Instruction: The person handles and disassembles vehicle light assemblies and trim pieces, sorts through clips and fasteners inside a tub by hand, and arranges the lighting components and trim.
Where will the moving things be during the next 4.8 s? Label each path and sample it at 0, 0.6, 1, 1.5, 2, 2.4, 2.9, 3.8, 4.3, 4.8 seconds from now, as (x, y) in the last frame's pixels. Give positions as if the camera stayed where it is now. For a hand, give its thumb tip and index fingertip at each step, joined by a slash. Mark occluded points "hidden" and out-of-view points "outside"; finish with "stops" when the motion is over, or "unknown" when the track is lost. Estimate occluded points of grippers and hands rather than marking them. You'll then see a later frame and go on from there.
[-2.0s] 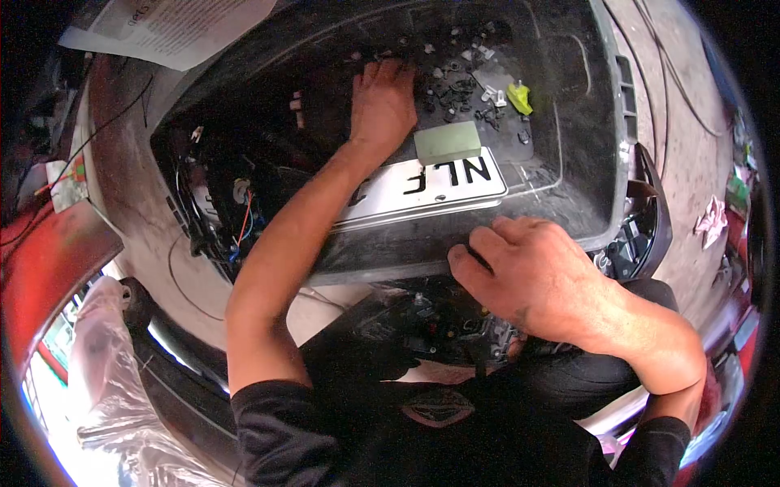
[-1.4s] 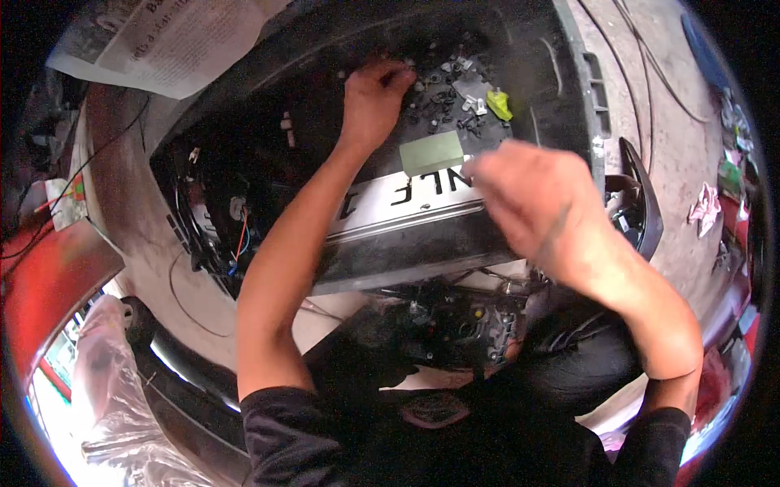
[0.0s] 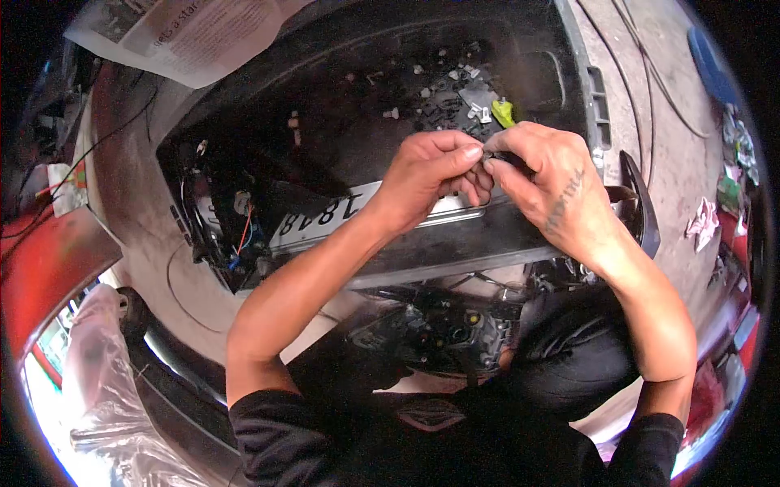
small black fastener: (486, 153) (478, 183) (474, 203) (473, 223) hidden hidden hidden hidden hidden hidden
left hand: (475, 151)/(486, 161) (409, 145)/(407, 110) (354, 145)/(349, 111) (356, 138)/(356, 119) (396, 144)/(410, 107) (378, 147)/(395, 112) (375, 158)/(395, 117) (392, 149)/(410, 115) (446, 108)/(444, 74) (462, 103)/(461, 68)
right hand: (500, 165)/(512, 166) (491, 193)/(500, 184) (488, 209)/(497, 201) (487, 232)/(493, 224) (467, 252)/(484, 253) (464, 251)/(483, 253) (464, 251)/(481, 253) (469, 250)/(480, 250) (462, 248)/(472, 250) (457, 245)/(471, 249)

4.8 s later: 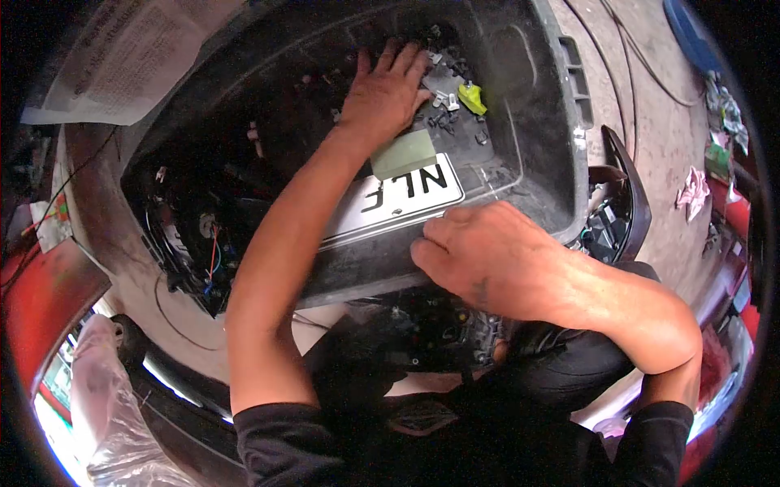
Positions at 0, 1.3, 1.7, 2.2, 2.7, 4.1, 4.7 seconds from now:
left hand: (425, 92)/(420, 54) (415, 95)/(420, 58) (453, 107)/(467, 73) (449, 115)/(470, 86) (449, 92)/(460, 71) (425, 76)/(430, 73) (430, 112)/(448, 94)
right hand: (425, 254)/(444, 253) (441, 259)/(452, 253) (439, 263)/(450, 254) (438, 263)/(448, 252) (439, 263)/(447, 254) (446, 273)/(447, 263) (442, 274)/(444, 264)

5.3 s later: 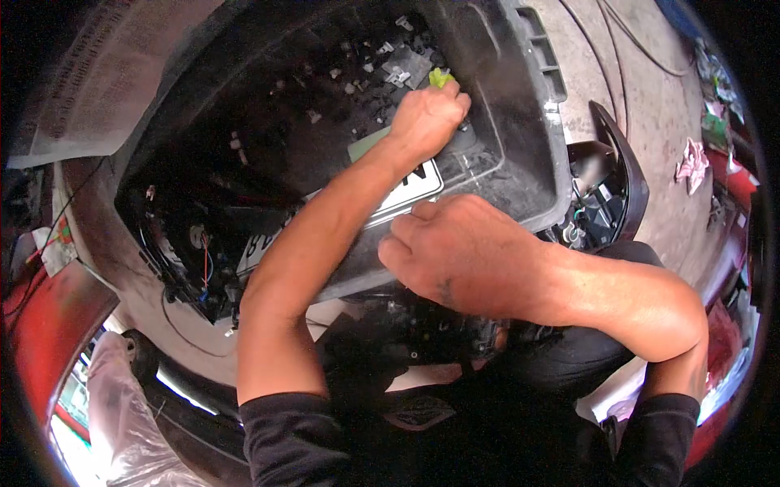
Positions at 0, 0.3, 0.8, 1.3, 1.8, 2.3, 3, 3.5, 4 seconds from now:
crumpled neon yellow scrap: (440, 78) (440, 78) (440, 78) (440, 78) (440, 78) (440, 78) (440, 78) (439, 89) (436, 106)
left hand: (453, 110)/(448, 106) (428, 90)/(426, 86) (389, 87)/(399, 87) (381, 90)/(396, 82) (377, 94)/(383, 86) (401, 99)/(406, 80) (417, 132)/(425, 114) (437, 98)/(426, 92) (405, 115)/(397, 82)

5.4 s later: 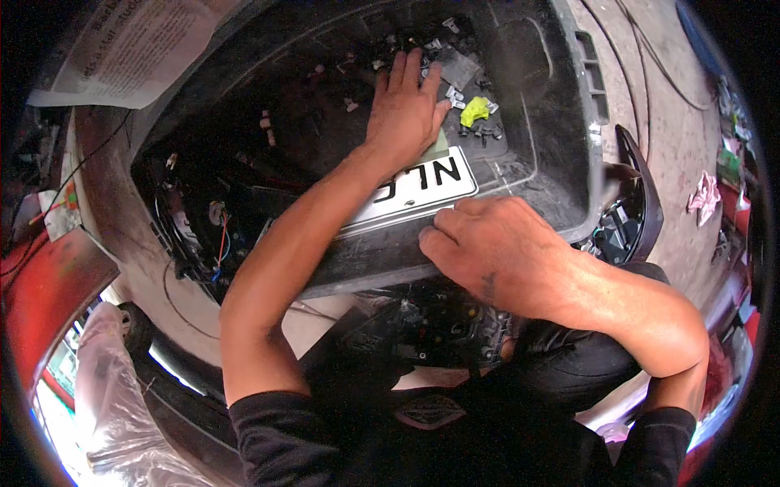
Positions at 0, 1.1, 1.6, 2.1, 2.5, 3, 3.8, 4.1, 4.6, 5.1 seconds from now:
small black plastic clip: hidden hidden hidden (431, 91) (454, 105) (456, 112) (456, 124) hidden hidden hidden
left hand: (446, 107)/(437, 68) (430, 148)/(418, 108) (420, 69)/(415, 53) (423, 79)/(435, 80) (440, 89)/(456, 94) (439, 97)/(455, 107) (447, 115)/(453, 126) (444, 128)/(450, 111) (381, 99)/(375, 91) (383, 96)/(394, 96)
right hand: (439, 249)/(453, 245) (443, 250)/(456, 247) (443, 251)/(454, 247) (451, 255)/(459, 246) (453, 258)/(459, 249) (456, 256)/(461, 247) (453, 252)/(459, 247) (444, 242)/(457, 243) (436, 237)/(455, 241) (454, 207)/(453, 198)

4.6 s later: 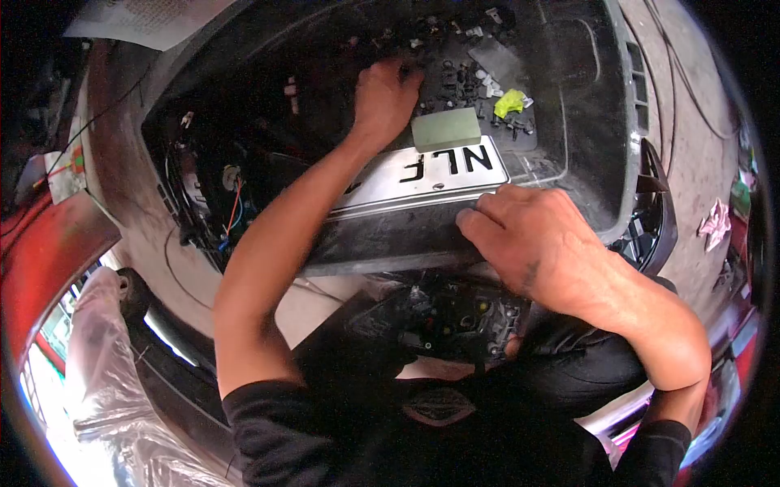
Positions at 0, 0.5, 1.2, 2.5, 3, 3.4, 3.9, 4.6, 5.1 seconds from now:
green sanding sponge block: (446, 129) (446, 129) (446, 129) (446, 129) (447, 128) (420, 131) (389, 144) (382, 151) (333, 65)
dark ribbed fastener: hidden (429, 76) (503, 123) (581, 97) (590, 72) (577, 88) (563, 99) hidden hidden
left hand: (417, 77)/(411, 69) (423, 73)/(432, 75) (478, 119)/(494, 110) (376, 109)/(376, 103) (433, 148)/(425, 113) (401, 150)/(396, 117) (365, 157)/(363, 131) (362, 169)/(367, 146) (332, 95)/(318, 61)
right hand: (475, 223)/(489, 230) (497, 194)/(496, 185) (535, 135)/(518, 125) (597, 98)/(552, 72) (604, 76)/(566, 40) (589, 86)/(556, 57) (570, 100)/(538, 76) (547, 113)/(523, 103) (544, 118)/(521, 111)

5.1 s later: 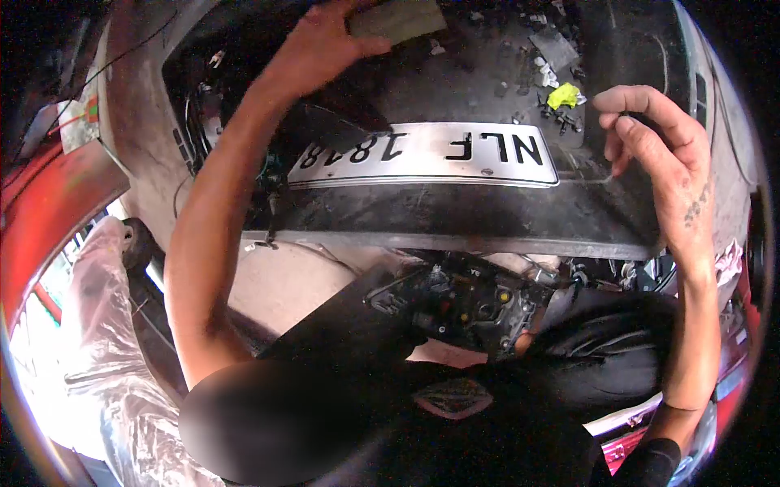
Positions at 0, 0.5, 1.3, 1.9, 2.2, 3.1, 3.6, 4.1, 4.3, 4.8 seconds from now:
green sanding sponge block: (397, 18) (411, 108) (425, 111) stops
left hand: (386, 52)/(373, 15) (408, 111)/(396, 80) (424, 116)/(417, 91) (388, 92)/(377, 73) (357, 76)/(354, 61) (460, 50)/(448, 10) (420, 31)/(419, 4) (432, 70)/(453, 48) (448, 46)/(450, 27) (461, 28)/(457, 14)
right hand: (621, 124)/(597, 110) (616, 127)/(595, 117) (611, 132)/(590, 123) (619, 147)/(596, 134) (620, 149)/(597, 137) (590, 186)/(575, 172) (582, 190)/(575, 178) (574, 196)/(569, 184) (571, 195)/(568, 183) (577, 200)/(575, 188)

